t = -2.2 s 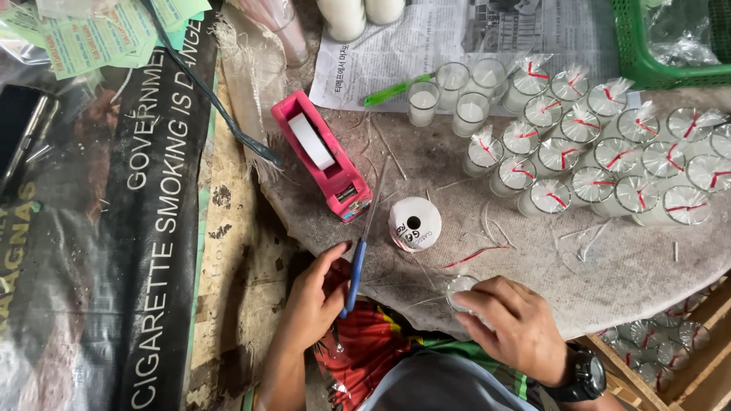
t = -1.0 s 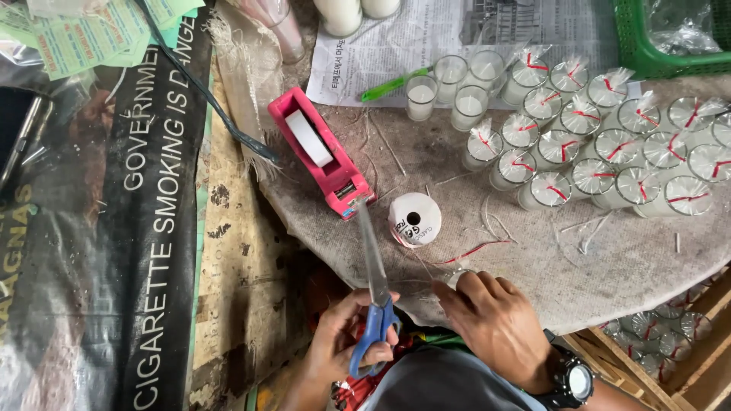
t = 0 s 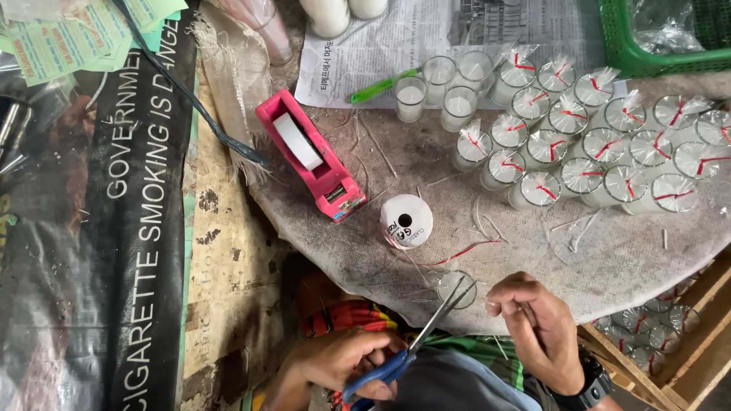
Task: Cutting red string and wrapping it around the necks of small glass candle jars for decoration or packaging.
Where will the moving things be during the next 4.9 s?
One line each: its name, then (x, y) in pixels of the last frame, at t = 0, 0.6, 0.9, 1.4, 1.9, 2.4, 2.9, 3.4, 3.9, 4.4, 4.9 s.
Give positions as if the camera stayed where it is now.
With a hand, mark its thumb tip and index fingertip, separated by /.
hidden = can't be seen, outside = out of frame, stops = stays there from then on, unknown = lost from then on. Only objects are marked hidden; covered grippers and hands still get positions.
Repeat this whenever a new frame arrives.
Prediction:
blue-handled scissors: (412, 346) (396, 319) (341, 271) (344, 247) stops
small glass candle jar in clear wrap: (457, 290) (457, 290) (457, 290) (457, 290) (457, 290) (457, 290) (457, 290) (457, 290) (457, 290) (463, 282) (471, 278)
thin red ribbon: (466, 249) (466, 249) (466, 249) (476, 253) (444, 259) (473, 261) (466, 241) (450, 248) (447, 281) (457, 270) (458, 277)
left hand: (388, 399)/(402, 367) (377, 318)/(392, 340) (341, 318)/(328, 275) (335, 278)/(329, 251) (425, 261)/(424, 238) (463, 259)/(452, 259) (435, 249)/(435, 250) (428, 248)/(426, 250) (440, 291)/(429, 285) (459, 287)/(459, 281) (469, 294)/(462, 292)
right hand: (509, 299)/(492, 303) (527, 277)/(529, 246) (483, 264)/(470, 236) (499, 258)/(495, 249) (481, 264)/(483, 259) (499, 268)/(501, 265) (481, 261)/(486, 217) (473, 247)/(458, 240) (479, 277)/(472, 270) (481, 297)/(477, 294) (477, 287)/(465, 254)

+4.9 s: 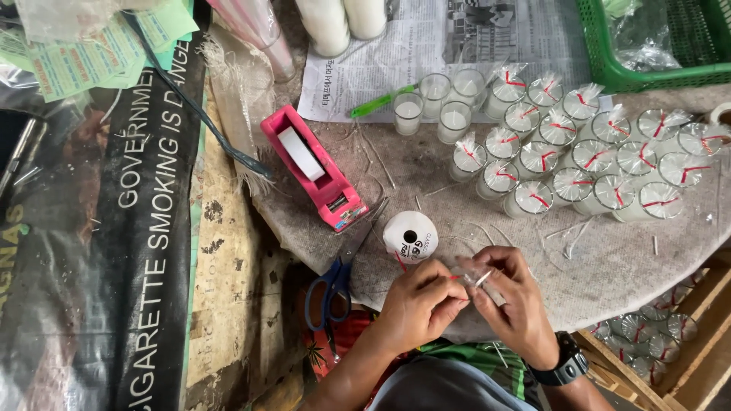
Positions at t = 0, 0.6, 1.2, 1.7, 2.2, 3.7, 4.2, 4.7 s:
small glass candle jar in clear wrap: (468, 282) (471, 284) (466, 284) (468, 283) (468, 281) (452, 277) (447, 276) (440, 272)
thin red ribbon: (456, 279) (463, 271) (468, 270) (466, 269) (467, 278) (452, 283) (449, 287) (441, 282)
left hand: (466, 297)/(460, 295) (459, 286)/(454, 287) (464, 266)/(461, 264) (462, 270)/(457, 271) (458, 269)/(454, 277) (447, 300)/(430, 298) (459, 312)/(441, 320) (450, 314)/(428, 323)
right hand: (474, 291)/(462, 259) (471, 280)/(467, 267) (470, 279)/(471, 277) (481, 277)/(475, 275) (482, 284)/(473, 280) (457, 284)/(455, 250) (452, 269)/(444, 260) (443, 265)/(433, 259)

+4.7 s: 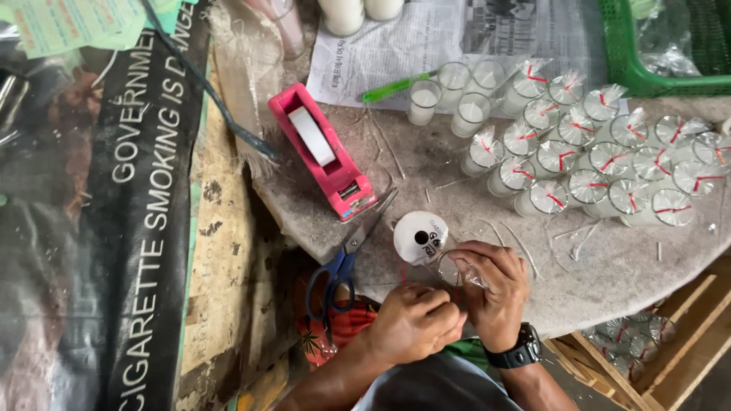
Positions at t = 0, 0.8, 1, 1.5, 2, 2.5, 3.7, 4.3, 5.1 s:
blue-handled scissors: (348, 248) (351, 247) (348, 247) (333, 305) (403, 336) (415, 339) (443, 323) (385, 281) (400, 269)
small glass candle jar in clear wrap: (456, 268) (461, 272) (459, 271) (466, 256) (467, 257) (462, 265) stops
thin red ribbon: (459, 279) (459, 296) stops
left hand: (466, 312)/(442, 319) (346, 287)/(330, 262) (344, 289)/(330, 250) (340, 354)/(326, 342) (384, 388)/(399, 346) (399, 393)/(399, 353) (437, 371)/(431, 347) (368, 327)/(361, 271) (369, 304)/(387, 260)
right hand: (459, 261)/(449, 255) (451, 300)/(455, 248) (449, 293)/(459, 245) (468, 292)/(494, 254) (474, 277)/(486, 266) (489, 276)/(491, 276) (488, 281)/(491, 282) (470, 267)/(471, 247) (471, 260)/(466, 271)

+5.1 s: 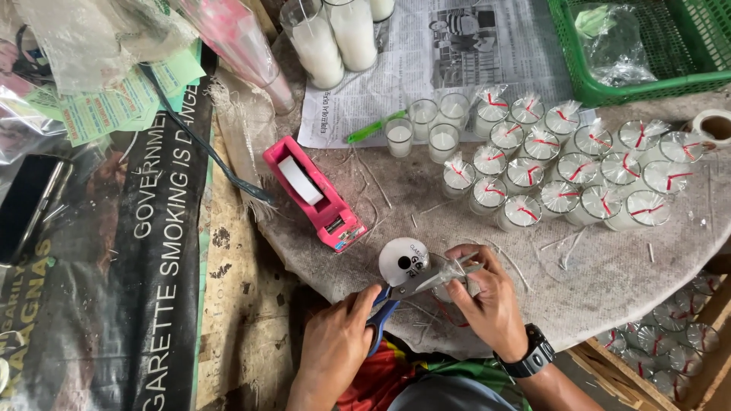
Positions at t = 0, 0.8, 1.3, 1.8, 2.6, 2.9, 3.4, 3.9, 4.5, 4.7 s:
blue-handled scissors: (394, 293) (352, 295) (337, 298) (362, 259) (360, 274) stops
small glass candle jar in clear wrap: (455, 283) (451, 221) (457, 206) stops
small glass candle jar in clear wrap: (443, 143) (443, 143) (438, 143) (467, 173) (450, 265) stops
short white string: hidden hidden hidden hidden hidden hidden (419, 177) (464, 298) (416, 329) (386, 291)
left hand: (365, 330)/(377, 286) (354, 340)/(333, 301) (327, 347)/(314, 308) (361, 283)/(351, 270) (385, 184)/(377, 191) (380, 182)/(384, 179) (417, 167)/(414, 171) (446, 316)/(444, 307) (388, 333)/(418, 336) (395, 292)/(400, 277)
right hand: (448, 279)/(448, 290) (437, 236)/(437, 214) (457, 125)/(462, 134) (517, 155)/(521, 163) (499, 289)/(500, 256) (513, 289)/(511, 261) (533, 286)/(527, 265) (468, 302)/(474, 300) (504, 320)/(499, 310) (444, 304)/(461, 241)

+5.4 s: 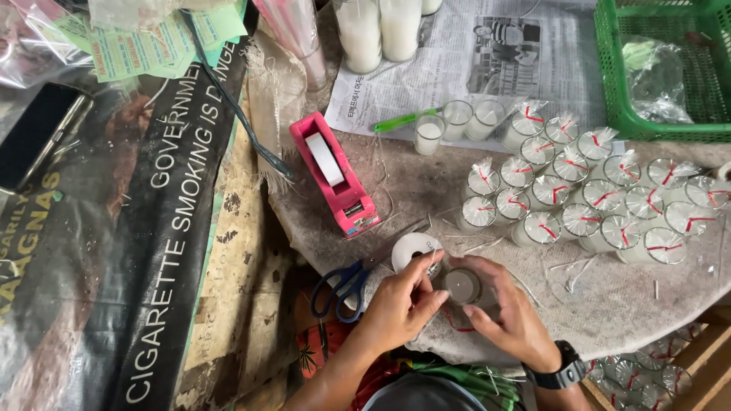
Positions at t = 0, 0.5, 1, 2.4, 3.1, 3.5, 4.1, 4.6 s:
small glass candle jar in clear wrap: (461, 285) (465, 299) stops
short white string: (432, 274) (440, 286) (444, 282) (453, 281) (462, 292) (457, 289) (461, 299) (461, 305)
left hand: (446, 294)/(443, 251) (440, 311)/(437, 296) (457, 313)/(459, 275) (457, 292)/(458, 288) (461, 292)/(460, 292) (458, 289)/(452, 292) (447, 295)/(452, 290) (446, 295)/(452, 292)
right hand: (465, 307)/(463, 262) (453, 327)/(468, 263) (469, 319)/(465, 272) (473, 307)/(469, 275) (487, 300)/(480, 271) (468, 307)/(464, 272) (472, 300)/(464, 285) (465, 298)/(466, 292)

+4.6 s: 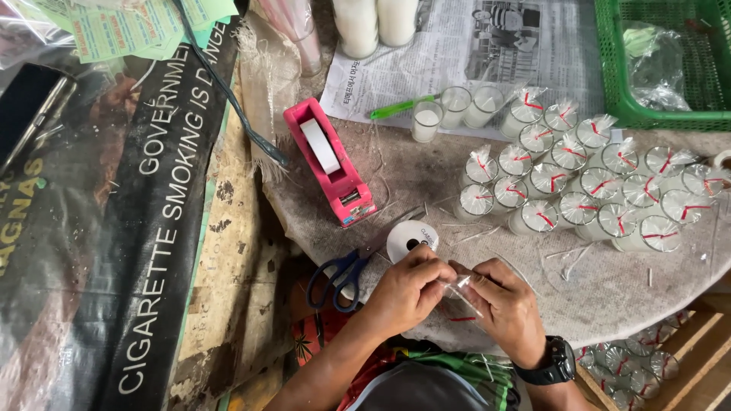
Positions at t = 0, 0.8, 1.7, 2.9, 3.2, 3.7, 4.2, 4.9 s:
small glass candle jar in clear wrap: (459, 291) (459, 291) (454, 280) (471, 295) (475, 304) (461, 297) (472, 267) (478, 261)
short white string: (458, 292) (455, 294) (450, 277) (437, 269) (444, 287) (465, 283) (468, 282) (488, 277)
left hand: (444, 282)/(450, 279) (447, 278)/(446, 276) (424, 271)/(434, 281) (400, 243)/(393, 249) (404, 226)/(395, 230) (464, 269)/(449, 272) (457, 293)/(448, 294) (466, 283)/(459, 293)
right hand: (462, 285)/(463, 280) (459, 285)/(454, 269) (464, 272)/(456, 263) (480, 299)/(464, 284) (489, 310)/(470, 291) (449, 301)/(455, 313) (494, 265)/(481, 260) (510, 258)/(498, 254)

